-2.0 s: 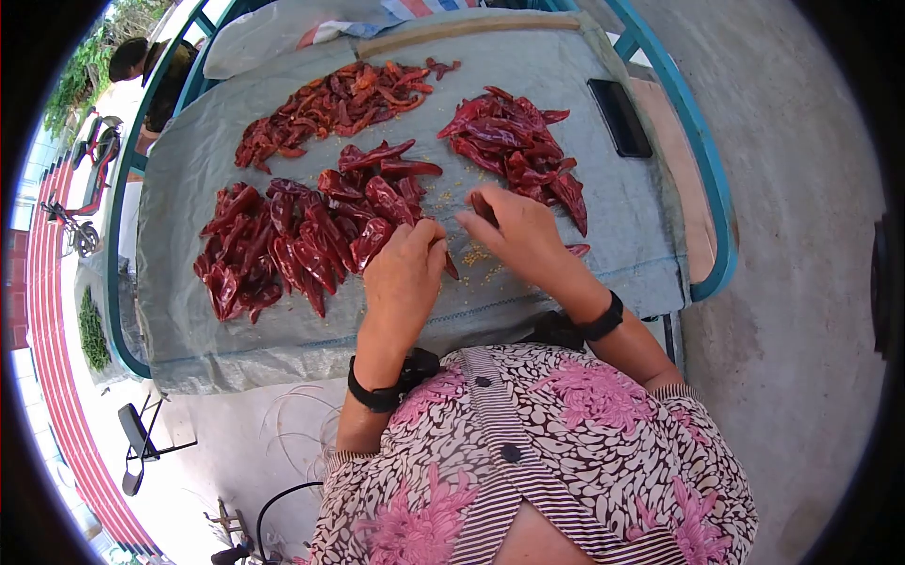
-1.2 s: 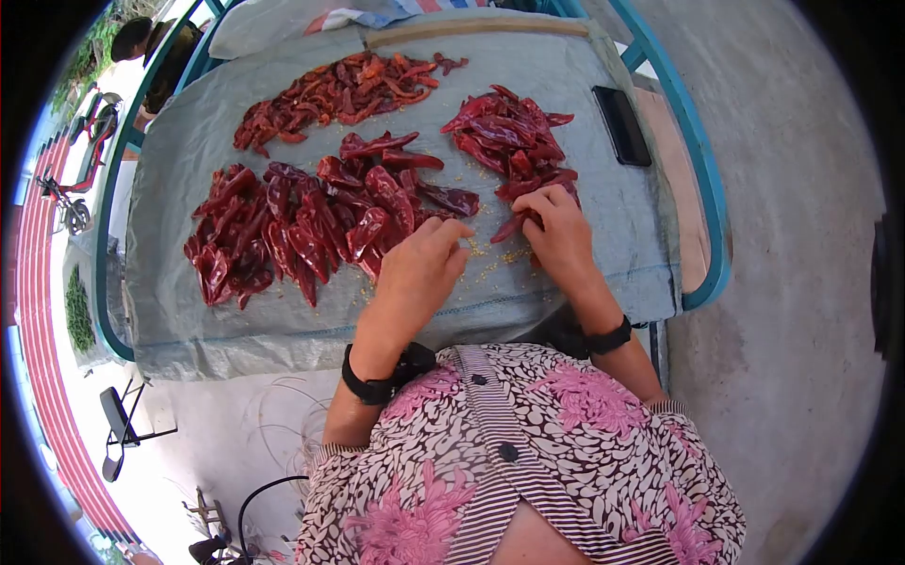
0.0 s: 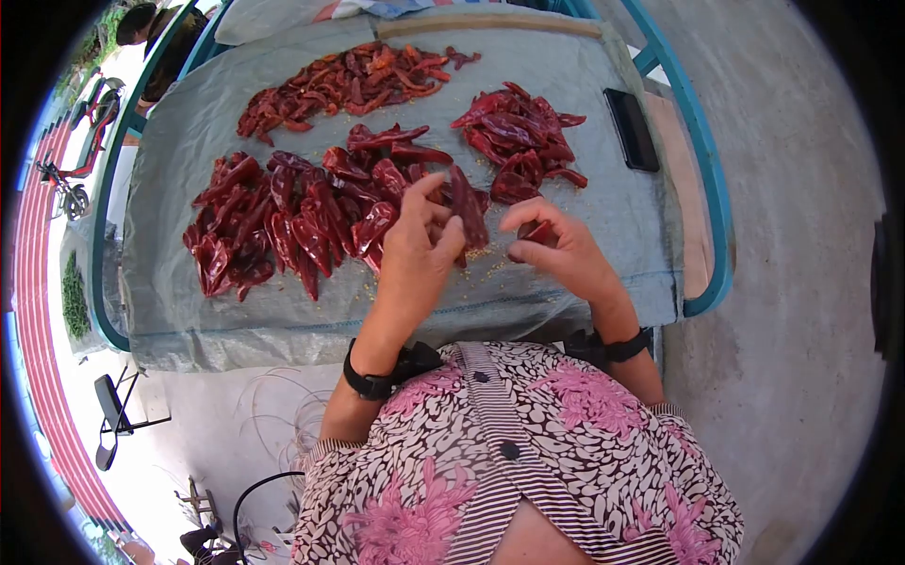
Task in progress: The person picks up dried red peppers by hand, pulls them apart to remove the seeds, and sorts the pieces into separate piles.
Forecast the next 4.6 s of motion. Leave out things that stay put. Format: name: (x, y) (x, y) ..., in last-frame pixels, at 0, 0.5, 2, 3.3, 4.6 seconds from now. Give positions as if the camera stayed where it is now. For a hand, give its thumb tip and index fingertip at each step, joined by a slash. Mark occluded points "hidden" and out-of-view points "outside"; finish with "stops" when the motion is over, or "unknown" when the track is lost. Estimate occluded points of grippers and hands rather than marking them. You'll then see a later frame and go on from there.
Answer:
dried red pepper: (534, 237) (515, 191) hidden hidden hidden
small orange-red pepper: hidden hidden hidden (529, 205) (512, 181)
left hand: (453, 223)/(440, 178) (403, 204)/(393, 165) (458, 218)/(468, 190) (452, 210)/(462, 186) (435, 193)/(430, 187)
right hand: (511, 252)/(505, 227) (526, 209)/(530, 181) (520, 207)/(532, 169) (513, 214)/(516, 201) (489, 181)/(493, 161)

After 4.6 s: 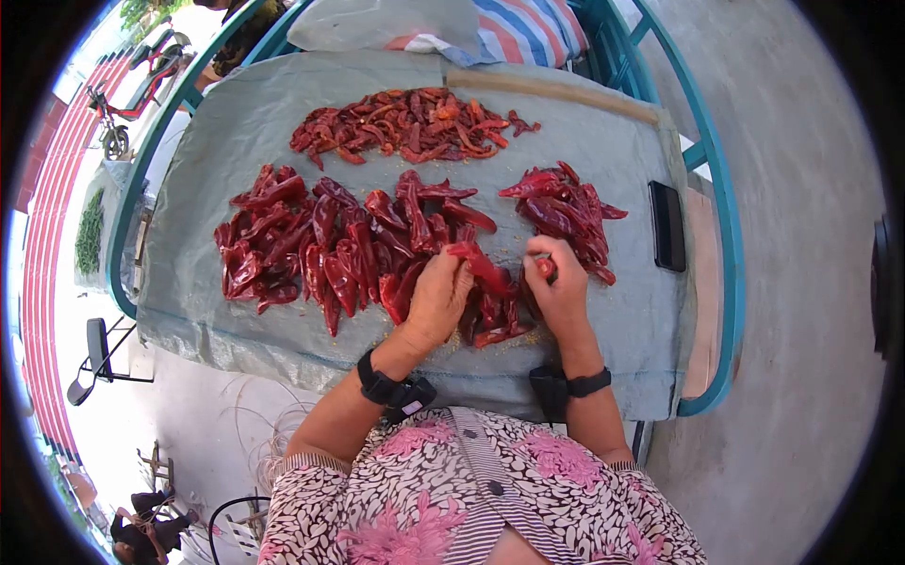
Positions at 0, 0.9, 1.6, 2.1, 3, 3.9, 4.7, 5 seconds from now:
small orange-red pepper: (546, 267) hidden hidden hidden (604, 285) stops
left hand: (472, 264)/(468, 255) (484, 281)/(489, 254) (478, 261)/(479, 250) (482, 263)/(484, 239) (480, 268)/(488, 249) (477, 277)/(497, 263) (485, 269)/(476, 232) (474, 256)/(460, 217)
right hand: (524, 262)/(533, 244) (573, 244)/(579, 224) (591, 242)/(608, 225) (593, 238)/(596, 229) (552, 253)/(555, 235) (537, 215)/(554, 191) (502, 257)/(505, 237) (534, 202)/(543, 173)

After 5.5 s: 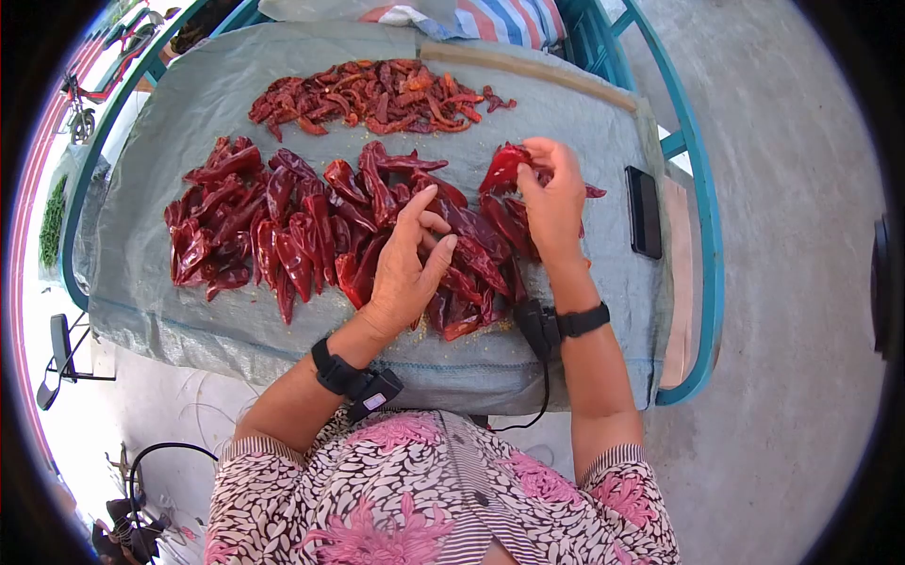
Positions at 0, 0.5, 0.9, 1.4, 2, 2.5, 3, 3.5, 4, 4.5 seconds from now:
short bright red pepper: (502, 167) (458, 218) (461, 190) (461, 190) (461, 190) (461, 190) (461, 190) (461, 190) hidden hidden
left hand: (446, 243)/(429, 188) (436, 231)/(439, 218) (446, 245)/(449, 211) (451, 242)/(450, 208) (449, 239)/(452, 214) (448, 240)/(454, 221) (443, 236)/(452, 217) (447, 249)/(455, 224) (487, 224)/(505, 191) (504, 200)/(505, 181)
right hand: (516, 169)/(523, 145) (511, 188)/(518, 158) (497, 174)/(514, 141) (520, 169)/(520, 154) (501, 259)/(504, 238) (527, 263)/(529, 239) (528, 203)/(544, 179) (511, 213)/(515, 193) (514, 224)/(525, 197) (516, 227)/(531, 185)

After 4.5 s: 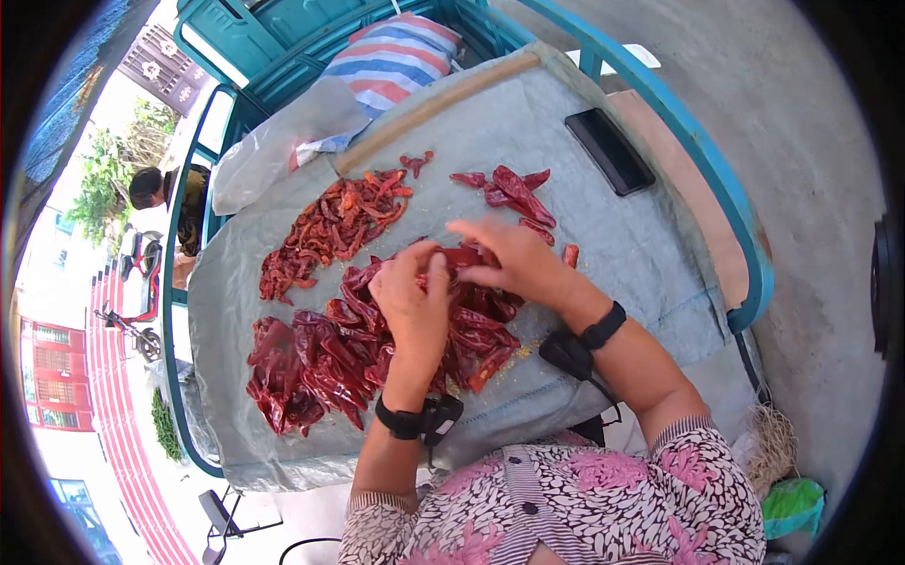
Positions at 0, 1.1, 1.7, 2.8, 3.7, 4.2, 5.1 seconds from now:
left hand: (441, 262)/(429, 249) (442, 268)/(433, 257) (430, 268)/(419, 251) (431, 267)/(419, 250) (421, 267)/(408, 250) (426, 274)/(413, 257) (470, 326)/(468, 296)
right hand: (467, 274)/(455, 234) (524, 205)/(523, 173) (494, 213)/(494, 181) (474, 191)/(462, 181) (539, 251)/(537, 235) (535, 261)/(524, 245) (562, 271)/(559, 251)

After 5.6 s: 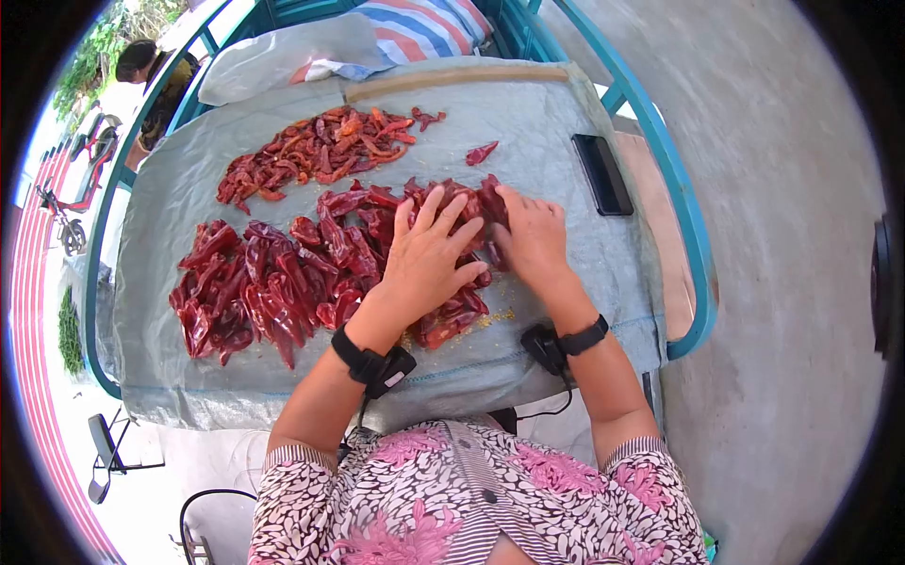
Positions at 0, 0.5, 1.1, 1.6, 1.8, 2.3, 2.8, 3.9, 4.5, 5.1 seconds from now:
left hand: (477, 265)/(479, 222) (478, 265)/(470, 225) (476, 265)/(469, 224) (477, 264)/(469, 223) (477, 265)/(469, 223) (477, 264)/(462, 207) (477, 263)/(449, 196) (478, 262)/(457, 222) (476, 263)/(457, 222) (477, 262)/(451, 216)
right hand: (498, 223)/(501, 194) (512, 201)/(517, 177) (504, 199)/(510, 188) (500, 170)/(489, 143) (489, 166)/(476, 150) (478, 203)/(489, 173) (468, 213)/(474, 199) (508, 261)/(498, 250) (473, 218)/(466, 190) (479, 218)/(479, 197)

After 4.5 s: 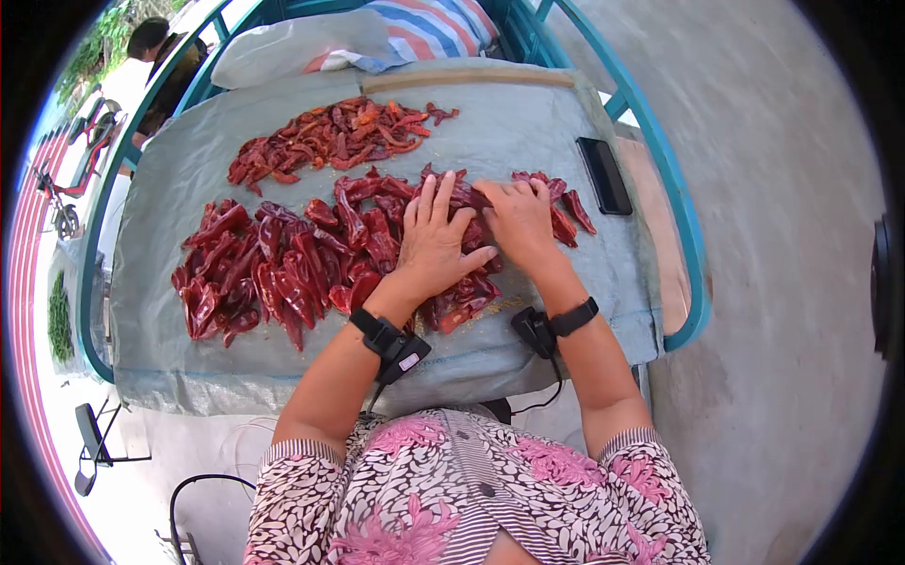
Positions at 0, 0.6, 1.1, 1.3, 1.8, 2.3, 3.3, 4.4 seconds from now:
dark red pepper piece: hidden hidden hidden hidden hidden hidden (508, 258) (536, 252)
left hand: (488, 253)/(471, 213) (489, 252)/(465, 206) (465, 223)/(452, 180) (451, 208)/(461, 172) (428, 191)/(437, 160) (444, 187)/(446, 168) (522, 263)/(533, 251) (518, 259)/(532, 239)
right hand: (486, 210)/(480, 183) (491, 210)/(492, 190) (519, 202)/(519, 177) (486, 214)/(493, 180) (538, 212)/(538, 197) (500, 231)/(494, 200) (531, 264)/(547, 213) (535, 264)/(544, 235)

